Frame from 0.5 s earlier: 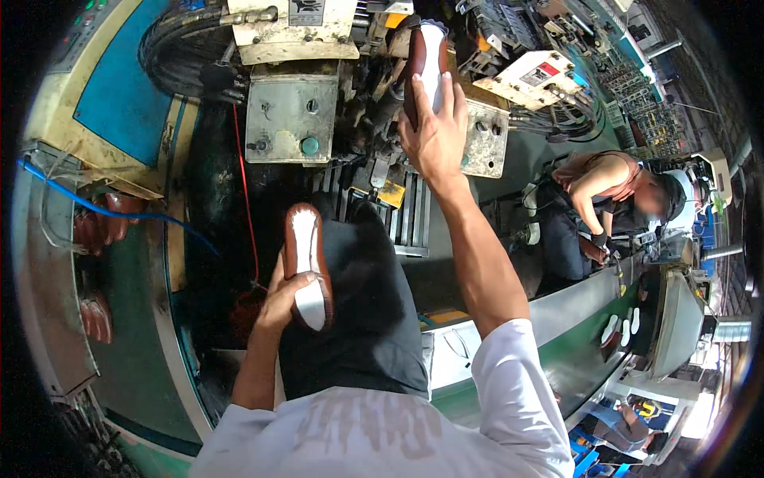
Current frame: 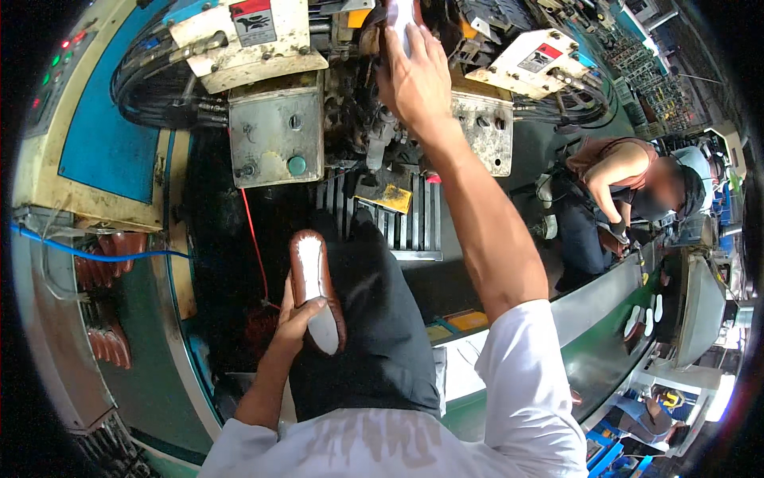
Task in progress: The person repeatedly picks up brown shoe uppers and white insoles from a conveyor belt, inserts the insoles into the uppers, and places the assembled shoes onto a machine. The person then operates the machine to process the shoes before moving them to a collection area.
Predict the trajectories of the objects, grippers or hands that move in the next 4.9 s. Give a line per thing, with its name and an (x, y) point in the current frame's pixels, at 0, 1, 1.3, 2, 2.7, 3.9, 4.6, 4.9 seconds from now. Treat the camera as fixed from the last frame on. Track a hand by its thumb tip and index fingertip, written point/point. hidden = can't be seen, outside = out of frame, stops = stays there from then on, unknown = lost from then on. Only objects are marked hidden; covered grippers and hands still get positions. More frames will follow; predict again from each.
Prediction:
brown shoe with white insole: (316, 290) (291, 286) (249, 330) (131, 327) (127, 353) stops
left hand: (324, 302)/(300, 264) (314, 277)/(305, 246) (280, 300)/(274, 261) (160, 349)/(143, 326) (160, 319)/(158, 312) (349, 283)/(349, 266) (328, 227)/(330, 214) (327, 98)/(324, 96)
right hand: (388, 66)/(394, 26) (382, 163)/(395, 130) (310, 310)/(319, 271) (403, 284)/(402, 273) (407, 271)/(407, 257) (378, 271)/(384, 245) (373, 273)/(382, 249) (372, 272)/(381, 248)

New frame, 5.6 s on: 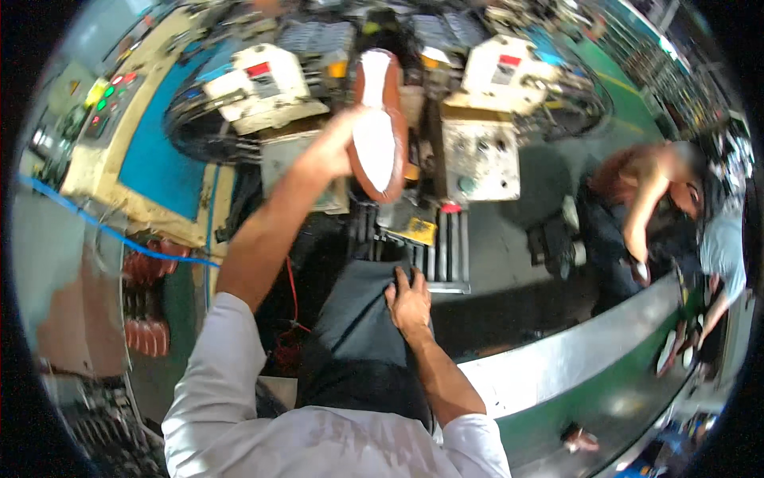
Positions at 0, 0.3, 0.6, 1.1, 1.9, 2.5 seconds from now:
brown shoe with white insole: (377, 125) (280, 258) (210, 314) (173, 303) (160, 252) hidden
left hand: (372, 110)/(382, 111) (292, 246)/(296, 231) (223, 308)/(203, 291) (192, 336)/(185, 309) (286, 296)/(287, 281) (350, 300)/(353, 292)
right hand: (391, 288)/(399, 270) (393, 287)/(402, 266) (399, 291)/(403, 268) (396, 286)/(401, 264) (422, 307)/(428, 292) (514, 459)/(524, 466)

